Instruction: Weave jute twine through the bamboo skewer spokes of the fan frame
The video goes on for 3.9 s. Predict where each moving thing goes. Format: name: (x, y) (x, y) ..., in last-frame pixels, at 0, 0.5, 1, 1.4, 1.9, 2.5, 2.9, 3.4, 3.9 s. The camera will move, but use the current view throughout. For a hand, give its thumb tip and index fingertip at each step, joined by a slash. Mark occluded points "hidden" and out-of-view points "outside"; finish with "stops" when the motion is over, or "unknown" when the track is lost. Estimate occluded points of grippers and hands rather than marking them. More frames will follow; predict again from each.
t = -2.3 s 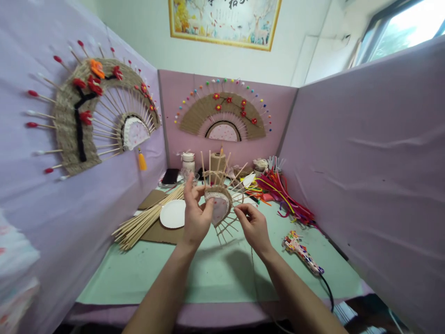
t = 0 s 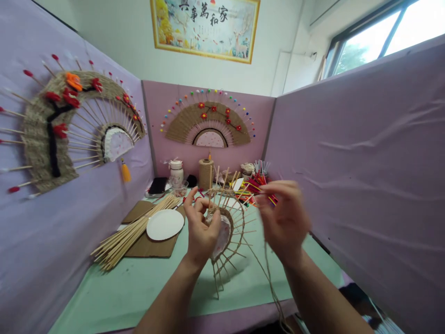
small bamboo skewer fan frame: (225, 229) (231, 235) (238, 240) (239, 243) (241, 244) (232, 218) (236, 207) (234, 213) (247, 202)
strand of jute twine: (266, 256) (260, 264) (265, 269) (266, 270) (269, 271) (266, 268) (238, 279) (233, 297) (240, 269)
left hand: (219, 210)/(197, 189) (229, 217)/(218, 198) (236, 221)/(222, 198) (235, 218)/(225, 200) (239, 222)/(225, 198) (225, 210)/(204, 182) (228, 219)/(226, 206) (241, 234)/(249, 222) (227, 213)/(235, 224)
right hand: (261, 195)/(259, 191) (226, 197)/(225, 196) (231, 197)/(232, 201) (234, 203)/(234, 199) (231, 201)/(230, 201) (249, 215)/(254, 200) (229, 239)/(236, 222) (248, 222)/(240, 221) (263, 217)/(258, 216)

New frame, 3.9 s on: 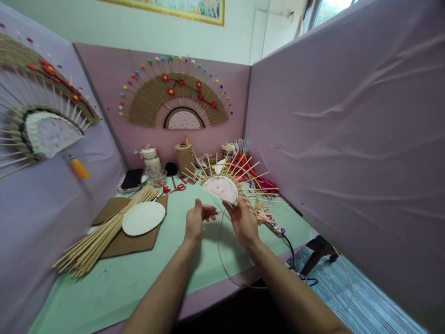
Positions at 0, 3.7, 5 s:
small bamboo skewer fan frame: (223, 184) (185, 194) (177, 191)
strand of jute twine: (220, 249) (213, 230) (213, 262)
left hand: (204, 198)/(215, 206) (190, 200)/(200, 194) (189, 200)/(202, 198)
right hand: (239, 196)/(236, 195) (192, 297)/(184, 300) (207, 210)/(210, 213)

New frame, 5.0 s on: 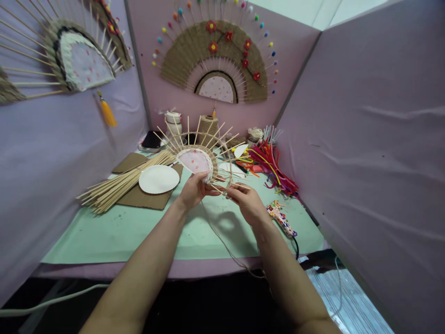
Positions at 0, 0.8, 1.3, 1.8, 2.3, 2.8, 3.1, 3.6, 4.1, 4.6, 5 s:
small bamboo skewer fan frame: (199, 161) (207, 165) (210, 168) (217, 173) (215, 173) (215, 174) (214, 173) stops
strand of jute twine: (221, 239) (219, 238) (249, 224) (251, 227) (252, 230) (252, 232) (252, 230) (252, 233) stops
floral-patterned hot glue gun: (280, 217) (280, 217) (280, 217) (280, 217) (280, 217) (280, 217) (280, 217) (280, 217) (279, 215) (286, 208) (282, 214)
left hand: (208, 174)/(221, 175) (207, 176)/(219, 177) (209, 178)/(220, 182) (216, 181)/(226, 188) (222, 187)/(232, 185) (218, 187)/(230, 186) (217, 185)/(229, 185) (217, 185)/(229, 185) (216, 185)/(227, 185) (218, 184)/(228, 184) (221, 185)/(228, 185)
right hand: (225, 189)/(227, 193) (225, 186)/(224, 183) (242, 189)/(245, 195) (240, 187)/(240, 192) (242, 190)/(240, 195) (254, 206)/(253, 208) (255, 215)/(253, 217) (249, 228)/(242, 227) (285, 212)/(280, 205) (282, 211)/(283, 211) (277, 229)/(273, 223)

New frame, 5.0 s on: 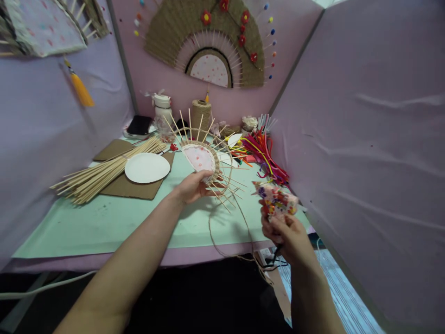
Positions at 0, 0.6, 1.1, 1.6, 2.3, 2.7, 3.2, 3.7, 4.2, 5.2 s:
small bamboo skewer fan frame: (205, 158) (202, 156) (203, 155) (203, 155) (203, 155) (204, 155) (201, 156) (200, 158) (209, 164) (212, 167)
strand of jute twine: (245, 223) (209, 224) (209, 224) (208, 223) (208, 223) (209, 222) (244, 217) (244, 216) (246, 221) (209, 227)
floral-patterned hot glue gun: (277, 201) (242, 205) (241, 205) (241, 206) (242, 206) (252, 201) (268, 199) (270, 198) (272, 204) (272, 204)
left hand: (213, 174)/(221, 174) (215, 171)/(219, 172) (215, 172)/(220, 173) (215, 172)/(219, 173) (215, 172)/(219, 173) (215, 172)/(219, 173) (208, 168)/(214, 168) (205, 166)/(213, 165) (212, 172)/(220, 172) (216, 176)/(223, 177)
right hand: (269, 216)/(264, 211) (240, 214)/(235, 221) (239, 214)/(233, 221) (239, 214)/(232, 218) (238, 214)/(232, 218) (247, 212)/(239, 212) (261, 212)/(249, 207) (265, 204)/(271, 196) (243, 194)/(244, 181) (234, 190)/(234, 196)

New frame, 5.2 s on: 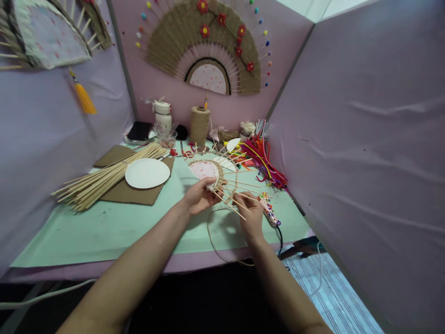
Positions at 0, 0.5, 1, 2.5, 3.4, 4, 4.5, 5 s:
small bamboo skewer fan frame: (211, 172) (213, 174) (212, 149) (196, 144) (194, 155) (193, 161) (196, 164) (197, 164)
strand of jute twine: (209, 232) (207, 229) (216, 214) (213, 206) (210, 210) (212, 212) (200, 215) (203, 219)
left hand: (216, 181)/(222, 181) (214, 178)/(220, 184) (204, 152)/(203, 167) (185, 138)/(181, 137) (177, 143)/(184, 144) (175, 143)/(178, 147) (171, 142)/(175, 146) (168, 142)/(173, 145)
right hand: (234, 194)/(234, 200) (229, 186)/(231, 184) (215, 145)/(228, 129) (193, 135)/(201, 131) (194, 142)/(196, 128) (195, 146)/(194, 150) (222, 195)/(219, 194) (262, 210)/(267, 203)

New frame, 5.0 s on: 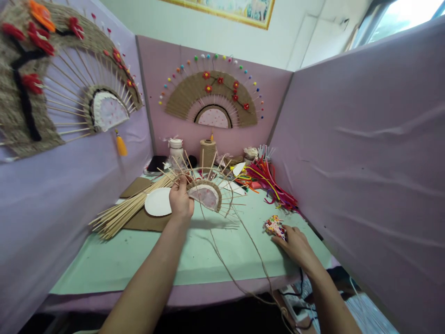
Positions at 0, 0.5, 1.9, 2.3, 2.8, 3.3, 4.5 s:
small bamboo skewer fan frame: (207, 191) (213, 194) (217, 198) stops
floral-patterned hot glue gun: (277, 228) (276, 208) (230, 197) (230, 196) (230, 196) hidden (274, 228)
left hand: (184, 174)/(187, 176) (192, 177)/(194, 180) (207, 185)/(214, 183) (207, 186)/(213, 183) (208, 186)/(213, 183) (199, 182)/(206, 184) (202, 184)/(209, 185)
right hand: (275, 235)/(281, 227) (273, 218)/(267, 217) (227, 202)/(225, 212) (227, 202)/(226, 215) (226, 203)/(229, 218) unknown

